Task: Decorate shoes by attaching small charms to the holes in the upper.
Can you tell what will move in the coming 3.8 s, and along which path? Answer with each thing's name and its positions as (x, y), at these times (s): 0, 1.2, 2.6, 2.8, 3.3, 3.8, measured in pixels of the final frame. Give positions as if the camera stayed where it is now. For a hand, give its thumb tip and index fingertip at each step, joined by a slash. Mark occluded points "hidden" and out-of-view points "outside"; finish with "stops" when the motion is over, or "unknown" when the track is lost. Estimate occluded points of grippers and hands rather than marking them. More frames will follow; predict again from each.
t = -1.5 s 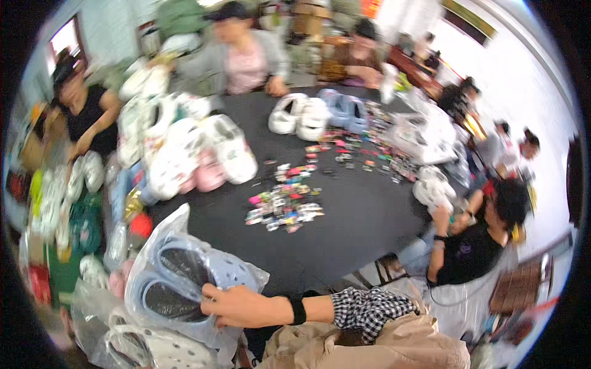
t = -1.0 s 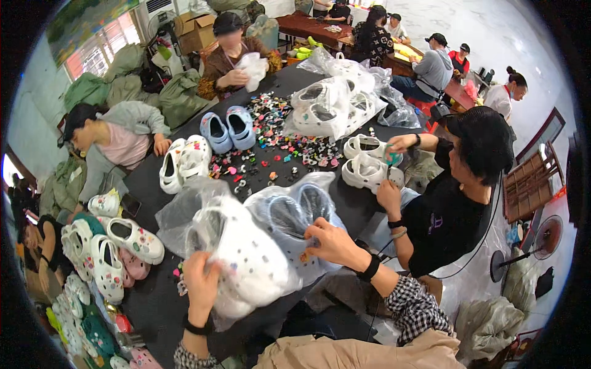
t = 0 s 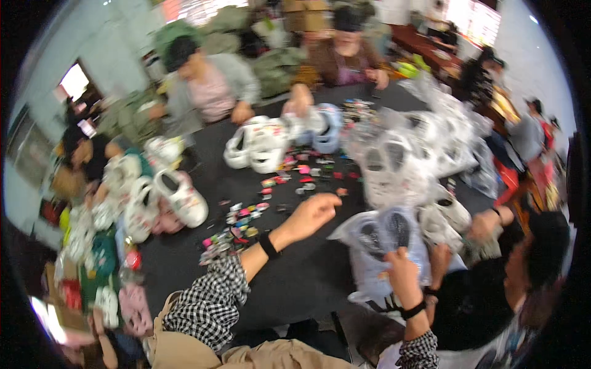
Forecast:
bagged pair of white clogs: hidden (141, 357) (136, 294) (213, 242) (451, 103) (453, 142)
bagged pair of white clogs: hidden outside (112, 325) (126, 293) (213, 240) (320, 173)
left hand: (331, 213)/(336, 201) outside (109, 350)/(105, 344) (125, 318)/(120, 311) (199, 279)/(191, 264) (298, 196)/(292, 188)
right hand: (385, 272)/(388, 260) (161, 360)/(160, 359) (156, 328)/(154, 315) (236, 275)/(245, 261) (456, 101)/(464, 100) (455, 155)/(468, 144)

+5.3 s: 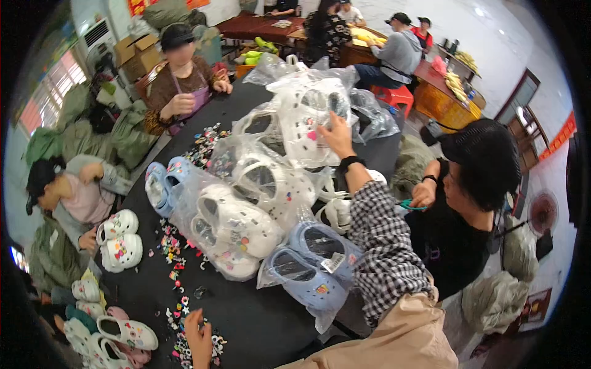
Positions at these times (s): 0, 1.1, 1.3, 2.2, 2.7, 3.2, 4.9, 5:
bagged pair of white clogs: (309, 120) (249, 119) (240, 124) stops
left hand: (207, 326)/(199, 312) outside/(207, 365) outside outside outside outside outside outside
right hand: (316, 126)/(326, 111) (271, 151)/(278, 126) (265, 195)/(262, 172) outside/(260, 367) outside outside outside/(268, 368) outside/(266, 367)

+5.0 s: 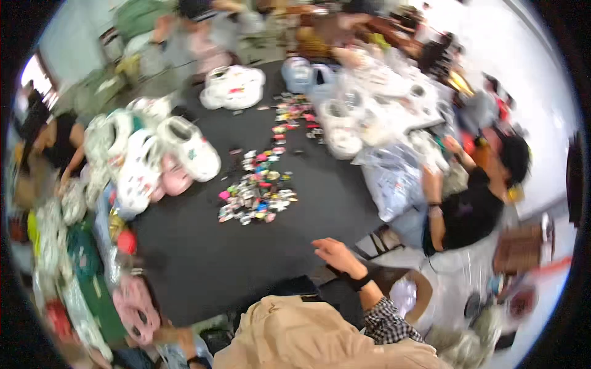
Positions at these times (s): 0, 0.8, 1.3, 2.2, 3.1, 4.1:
pair of blue clogs with charms: (189, 354) (189, 354) (190, 351) (168, 327) (219, 275) (216, 272)
translucent plastic bag: (187, 353) (187, 353) (188, 350) (156, 318) (232, 267) (222, 263)
left hand: (193, 330)/(185, 324) outside (202, 352)/(196, 354) (182, 357)/(173, 353) (196, 300)/(182, 291) (179, 278)/(176, 275)
right hand: (319, 253)/(317, 244) (256, 269)/(260, 265) (263, 269)/(266, 264) (260, 283)/(257, 277) (269, 224)/(262, 219) (253, 273)/(246, 271)

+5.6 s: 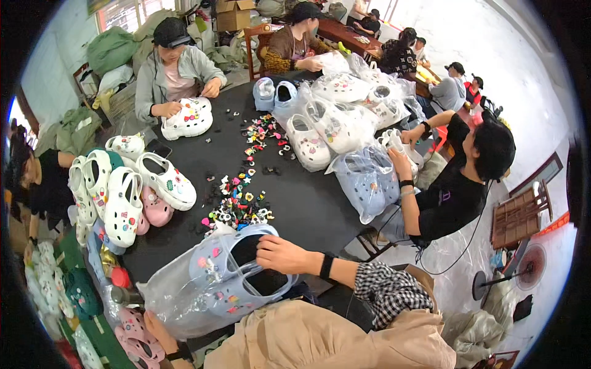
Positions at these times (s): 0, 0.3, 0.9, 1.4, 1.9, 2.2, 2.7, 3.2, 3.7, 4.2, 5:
pair of blue clogs with charms: (238, 270) (250, 267) (284, 237) (230, 282) (228, 267) (225, 236) (218, 270) (175, 244) stops
translucent plastic bag: (194, 291) (191, 284) (176, 298) (145, 332) (146, 326) (150, 336) (146, 348) (166, 330) (206, 248) (219, 262) (170, 229)
left hand: (147, 313)/(150, 309) (141, 306)/(142, 303) (104, 319)/(106, 308) (99, 279)/(102, 262) (102, 260)/(107, 242) (96, 317)/(97, 300) (106, 345)/(106, 330) (115, 359)/(114, 342) (122, 269)/(130, 256) (163, 269)/(166, 257) (140, 311)/(126, 286)
right hand: (264, 267)/(260, 262) (290, 263)/(286, 256) (321, 247)/(323, 237) (258, 277)/(254, 268) (247, 260)/(243, 254) (247, 236)/(247, 230) (238, 277)/(240, 274) (216, 295)/(201, 264) (254, 228)/(245, 219) (257, 216)/(250, 225) (256, 223)/(240, 198)

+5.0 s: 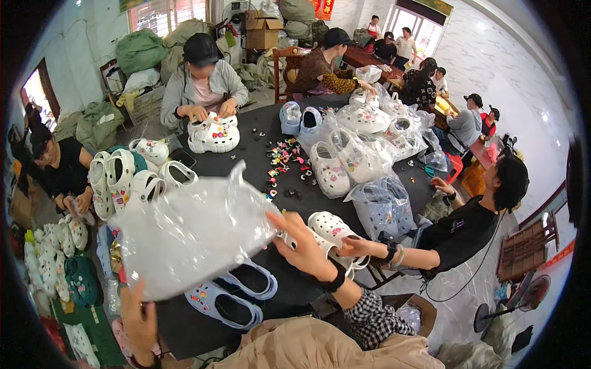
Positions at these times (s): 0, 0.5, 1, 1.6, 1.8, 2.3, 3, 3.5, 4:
translucent plastic bag: (194, 235) (231, 278) (230, 279) (236, 281) (237, 282) (226, 281) (235, 287) (232, 280) (234, 277)
left hand: (149, 308)/(140, 283) (198, 327)/(192, 313) (231, 296)/(220, 274) (256, 323)/(248, 298) (255, 324)/(254, 298) (247, 313)/(248, 291) (197, 325)/(199, 318) (210, 303)/(202, 284) (234, 297)/(237, 277)
right hand: (280, 240)/(269, 216) (295, 268)/(287, 257) (262, 267)/(260, 247) (274, 263)/(268, 246) (274, 265)/(264, 254) (273, 304)/(254, 277) (293, 271)/(282, 269) (282, 261)/(282, 251) (279, 265)/(279, 241)

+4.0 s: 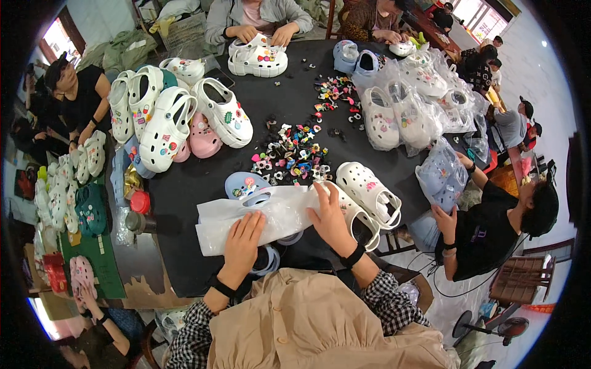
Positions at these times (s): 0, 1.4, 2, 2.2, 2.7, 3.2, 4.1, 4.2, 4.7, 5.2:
translucent plastic bag: (259, 218) (264, 201) (271, 227) (254, 239) (233, 254) (324, 213) (274, 221) (272, 215) (266, 211) (267, 213)
left hand: (253, 240)/(262, 217) (261, 227)/(253, 193) (250, 246)/(255, 213) (239, 250)/(245, 220) (211, 262)/(218, 225) (261, 257)/(264, 240) (276, 242)/(274, 227) (277, 240)/(274, 227) (280, 240)/(273, 234) (279, 238)/(277, 230)
right hand: (309, 212)/(316, 185) (274, 214)/(272, 192) (301, 236)/(284, 218) (281, 232)/(268, 223) (263, 263)/(258, 241) (338, 205)/(333, 182) (288, 231)/(283, 214) (287, 225)/(284, 212) (269, 215)/(264, 201) (279, 215)/(271, 209)

